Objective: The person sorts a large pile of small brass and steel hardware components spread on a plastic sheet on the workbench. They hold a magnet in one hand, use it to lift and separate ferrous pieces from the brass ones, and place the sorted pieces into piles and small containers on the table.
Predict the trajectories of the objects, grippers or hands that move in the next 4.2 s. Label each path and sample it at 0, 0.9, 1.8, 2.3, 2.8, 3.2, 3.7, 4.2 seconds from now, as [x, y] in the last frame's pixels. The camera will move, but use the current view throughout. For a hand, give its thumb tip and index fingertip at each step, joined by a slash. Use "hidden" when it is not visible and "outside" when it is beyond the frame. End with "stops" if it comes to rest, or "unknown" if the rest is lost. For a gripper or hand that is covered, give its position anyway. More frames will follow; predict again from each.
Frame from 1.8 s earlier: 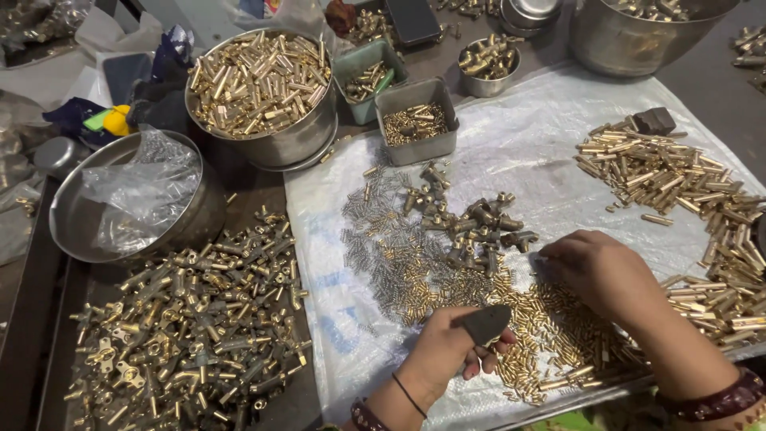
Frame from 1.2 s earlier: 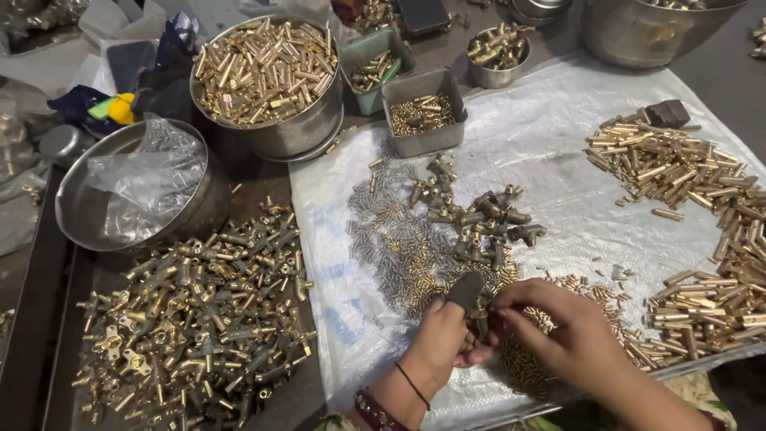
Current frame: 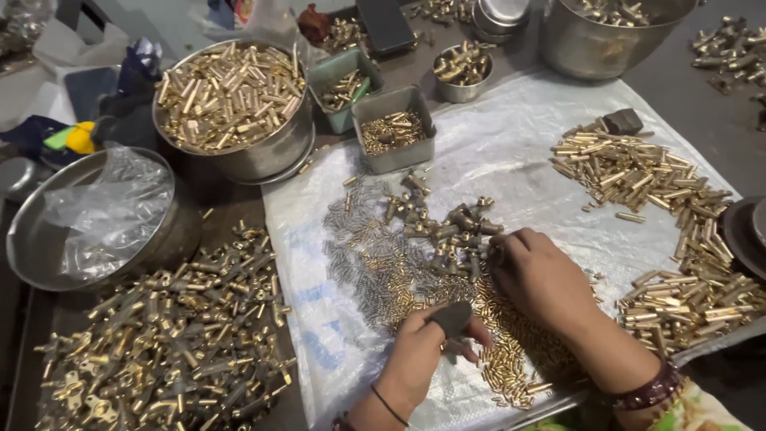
brass valve body: [496, 251] [473, 321] [478, 330] [482, 339] [478, 323] [472, 326] [471, 327] [491, 344]
left hand: [460, 309]/[478, 330] [481, 348]/[491, 324] [489, 347]/[496, 328] [486, 360]/[505, 330] [494, 338]/[500, 316] [490, 342]/[496, 319] [483, 350]/[497, 325] [498, 363]/[504, 341]
right hand: [500, 273]/[497, 239] [575, 301]/[580, 281] [583, 302]/[584, 283] [507, 340]/[506, 324] [639, 284]/[666, 271] [630, 271]/[645, 265] [521, 323]/[513, 308] [517, 324]/[507, 308]

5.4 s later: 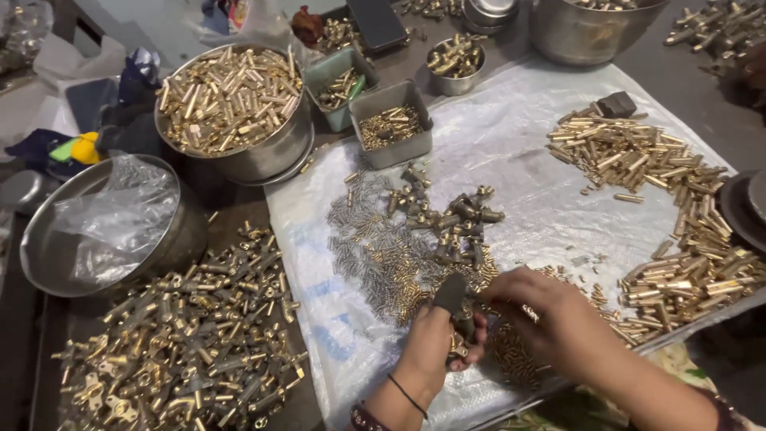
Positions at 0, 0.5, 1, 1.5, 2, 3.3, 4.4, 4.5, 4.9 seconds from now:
brass valve body: hidden hidden hidden [481, 240] [454, 303] [468, 316] [483, 325] [488, 321] [488, 327]
brass spindle rod: hidden hidden hidden hidden hidden hidden [539, 278] [506, 309] [498, 315]
left hand: [451, 282]/[476, 322] [466, 296]/[483, 316] [464, 298]/[477, 315] [467, 300]/[477, 312] [479, 316]/[478, 300] [492, 323]/[503, 310] [492, 347]/[513, 326] [493, 346]/[506, 324] [504, 343]/[506, 322]
right hand: [502, 313]/[486, 295] [486, 331]/[482, 313] [486, 274]/[482, 259] [485, 250]/[484, 230] [561, 255]/[560, 243] [573, 261]/[569, 241] [551, 291]/[538, 265] [523, 309]/[509, 294] [514, 312]/[499, 298]

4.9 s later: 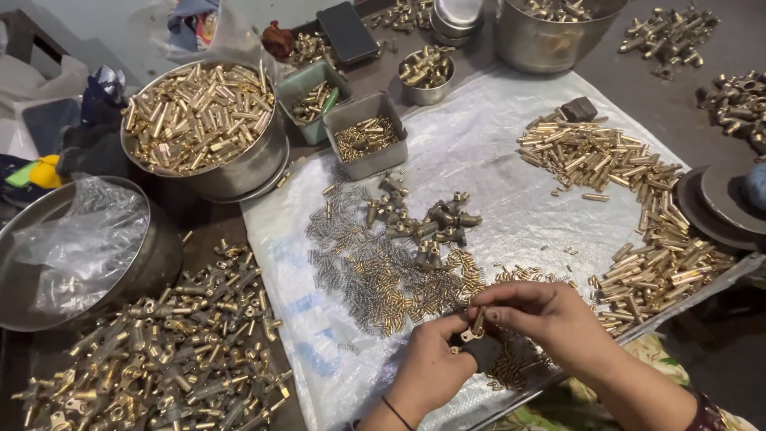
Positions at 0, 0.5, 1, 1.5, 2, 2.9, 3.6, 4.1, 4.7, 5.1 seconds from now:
brass valve body: [470, 333] [453, 350] [448, 345] [447, 336] [447, 340] hidden hidden hidden hidden hidden
brass valve body: hidden hidden hidden hidden hidden [445, 275] [459, 318] [471, 325] [459, 320] [471, 326]
left hand: [486, 348]/[487, 326] [465, 324]/[481, 333] [453, 315]/[466, 330] [440, 296]/[462, 329] [438, 303]/[462, 313] [457, 319]/[457, 298] [473, 329]/[461, 302] [470, 338]/[466, 306] [476, 333]/[484, 319] [484, 345]/[491, 328]
right hand: [495, 315]/[479, 303] [552, 247]/[542, 237] [533, 280]/[535, 267] [497, 290]/[486, 274] [467, 333]/[464, 318] [468, 272]/[464, 261] [486, 286]/[485, 265] [485, 321]/[478, 307] [584, 209]/[589, 199] [490, 291]/[476, 276]

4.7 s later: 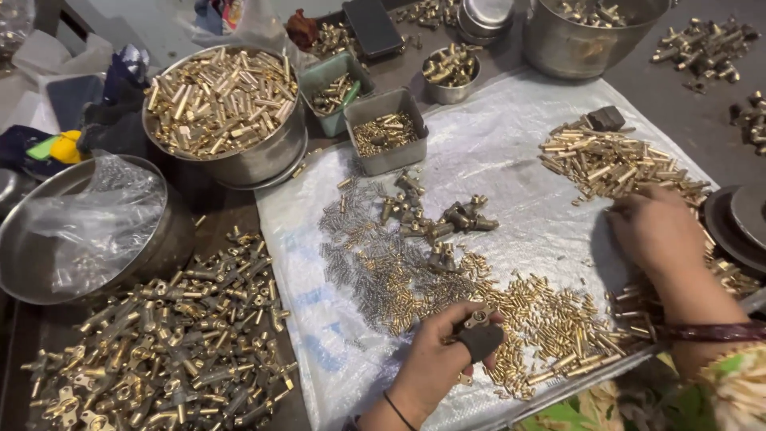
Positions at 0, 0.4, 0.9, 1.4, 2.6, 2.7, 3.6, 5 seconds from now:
brass valve body: [475, 320] [486, 327] [479, 333] [481, 353] [461, 340] [462, 344] [463, 342] hidden
brass spindle rod: hidden [493, 306] [489, 323] hidden hidden hidden hidden hidden
left hand: [492, 335]/[501, 321] [499, 348]/[507, 331] [489, 355]/[497, 334] [487, 332]/[499, 337] [450, 294]/[465, 317] [459, 298]/[479, 317] [449, 335]/[465, 322] unknown
right hand: [611, 216]/[617, 205] [508, 293]/[495, 277] [505, 323]/[491, 304] [509, 338]/[492, 295] [480, 326]/[478, 311] [485, 329]/[486, 315] [507, 350]/[493, 334] [572, 264]/[565, 246]

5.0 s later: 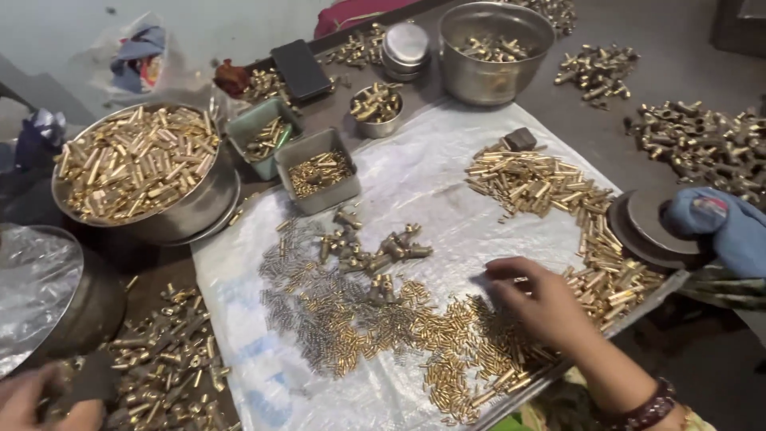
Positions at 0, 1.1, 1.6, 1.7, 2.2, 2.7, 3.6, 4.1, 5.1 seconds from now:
brass valve body: hidden [400, 360] [402, 366] [403, 366] [421, 380] hidden hidden hidden hidden
brass valve body: hidden [410, 254] [410, 254] [410, 254] [410, 254] [415, 255] [389, 342] [418, 355] [408, 343]
right hand: [495, 286]/[489, 269] [446, 303]/[452, 295] [420, 358]/[415, 342] [421, 360]/[416, 344] [438, 376]/[437, 362] [415, 279]/[404, 250] [438, 370]/[429, 349] [459, 339]/[445, 325] [555, 280]/[575, 270]

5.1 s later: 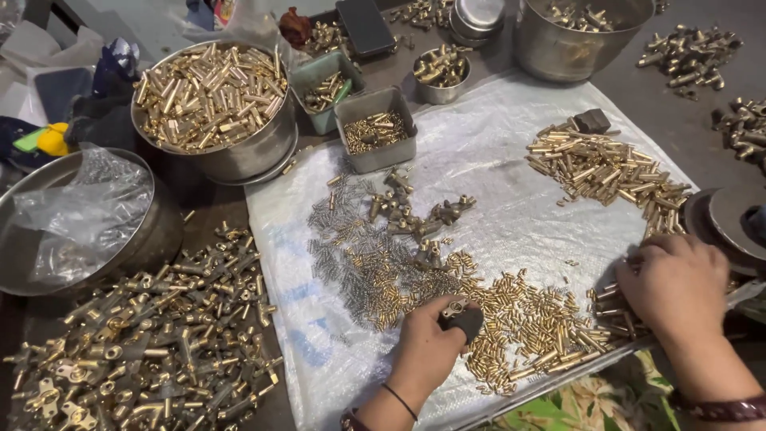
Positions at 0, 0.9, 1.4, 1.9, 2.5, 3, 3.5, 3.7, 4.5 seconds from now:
brass valve body: [454, 310] [482, 334] [464, 337] [460, 337] [459, 336] [461, 332] hidden hidden hidden
brass valve body: hidden hidden hidden hidden hidden hidden [450, 250] [454, 314] [437, 302]
left hand: [458, 332]/[473, 305] [486, 358]/[496, 343] [472, 322]/[484, 337] [461, 300]/[477, 327] [447, 302]/[469, 315] [451, 294]/[476, 312] [479, 324]/[483, 315] [475, 330]/[479, 304] [455, 308]/[464, 293]
right hand: [620, 268]/[644, 262] [500, 320]/[495, 316] [545, 269]/[533, 257] [506, 284]/[507, 270] [476, 326]/[474, 311] [475, 322]/[475, 308] [463, 252]/[462, 240] [489, 254]/[480, 245] [496, 319]/[491, 297]

